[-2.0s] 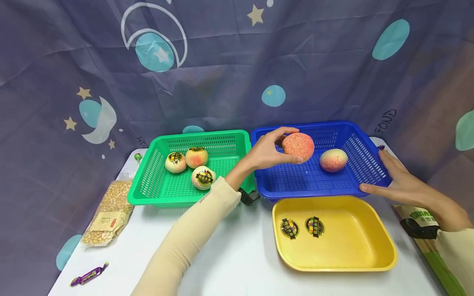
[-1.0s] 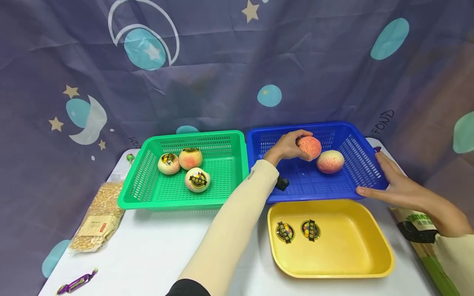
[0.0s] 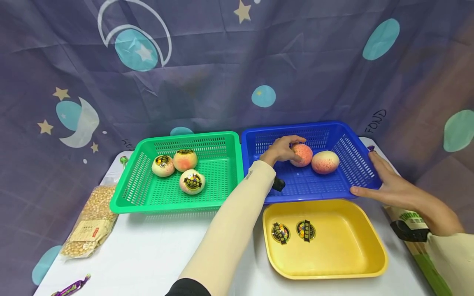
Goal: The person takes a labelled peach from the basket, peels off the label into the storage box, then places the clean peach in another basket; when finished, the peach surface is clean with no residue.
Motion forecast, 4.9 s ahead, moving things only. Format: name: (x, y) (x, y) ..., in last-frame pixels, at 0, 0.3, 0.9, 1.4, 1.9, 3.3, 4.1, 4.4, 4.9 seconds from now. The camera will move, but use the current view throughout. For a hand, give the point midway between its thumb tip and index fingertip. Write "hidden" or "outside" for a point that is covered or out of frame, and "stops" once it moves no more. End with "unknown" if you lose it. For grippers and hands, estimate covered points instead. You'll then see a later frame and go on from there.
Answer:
left hand: (311, 151) (312, 151) (310, 136) (231, 145) (154, 177) (138, 189) unknown
right hand: (370, 169) (370, 168) (371, 169) (371, 168) (372, 169) (256, 169) (197, 162) (190, 172) (192, 182)

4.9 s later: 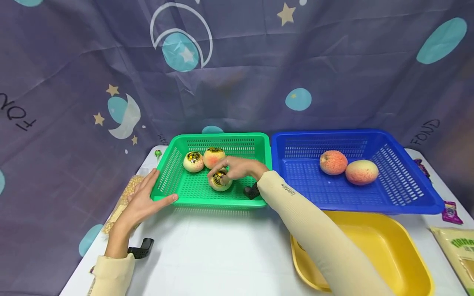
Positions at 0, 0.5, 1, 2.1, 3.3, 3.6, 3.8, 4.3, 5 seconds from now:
pale cream peach: (220, 179) (222, 178) (222, 184) (250, 206) (256, 240) (253, 238) (255, 236) (260, 236) (260, 234)
black and yellow round label: (220, 178) (219, 175) (218, 184) (250, 205) (254, 241) (250, 239) (253, 238) (263, 239) (266, 239)
right hand: (221, 180) (225, 180) (223, 186) (250, 209) (258, 244) (261, 239) (265, 236) (266, 231) (272, 232)

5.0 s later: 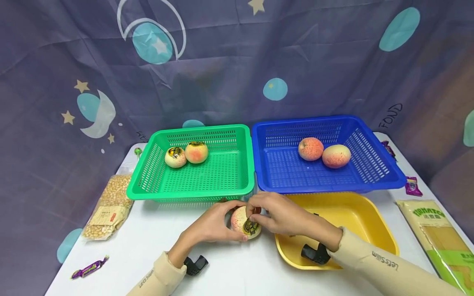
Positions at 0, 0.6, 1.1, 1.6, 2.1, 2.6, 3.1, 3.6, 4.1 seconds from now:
pale cream peach: (245, 223) (245, 220) (245, 221) (245, 220) (245, 221) (245, 222) (246, 224) (240, 225) (245, 208)
black and yellow round label: (251, 226) (288, 224) (306, 249) (302, 250) stops
left hand: (254, 223) (254, 221) (254, 221) (254, 221) (253, 221) (253, 222) (255, 224) (249, 226) (254, 209)
right hand: (256, 219) (290, 219) (304, 243) (306, 249) (308, 251) (310, 249) (334, 208) (378, 167) unknown

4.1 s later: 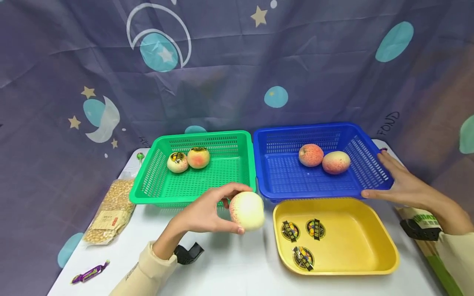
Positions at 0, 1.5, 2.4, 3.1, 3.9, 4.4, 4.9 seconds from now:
pale cream peach: (247, 210) (315, 169) (310, 172) (305, 172) stops
left hand: (255, 212) (326, 169) (319, 169) (315, 167) (251, 152) (170, 166) (157, 180)

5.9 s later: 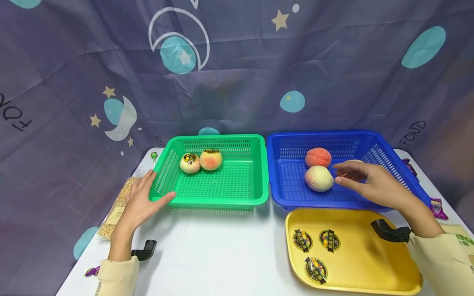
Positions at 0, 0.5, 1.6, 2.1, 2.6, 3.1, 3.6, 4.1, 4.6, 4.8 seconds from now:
yellow-orange peach: (211, 160) (211, 160) (211, 160) (211, 160) (211, 159) (211, 161) (210, 153) (219, 151) (227, 180) (228, 195)
black and yellow round label: (211, 151) (211, 151) (211, 151) (211, 151) (211, 154) (210, 157) (209, 149) (216, 147) (221, 176) (224, 190)
right hand: (342, 176) (288, 167) (220, 147) (217, 151) (215, 158) (214, 161) (212, 153) (218, 154) (223, 184) (225, 197)

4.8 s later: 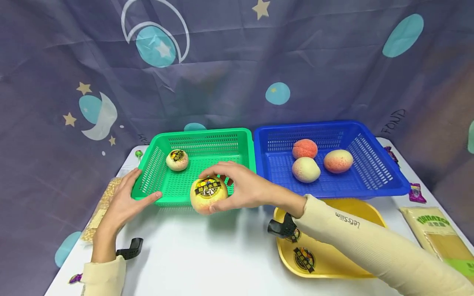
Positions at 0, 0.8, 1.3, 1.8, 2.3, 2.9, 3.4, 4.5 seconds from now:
yellow-orange peach: (209, 196) (234, 242) (241, 235) (244, 232) (243, 232) (243, 244) stops
black and yellow round label: (208, 188) (231, 237) (238, 229) (243, 226) (244, 226) (245, 240) (248, 241) (261, 237)
left hand: (154, 180) (156, 179) (205, 211) (241, 234) (247, 235) (245, 240) stops
right hand: (211, 195) (234, 244) (243, 236) (248, 231) (249, 231) (239, 234) (244, 238) (260, 228)

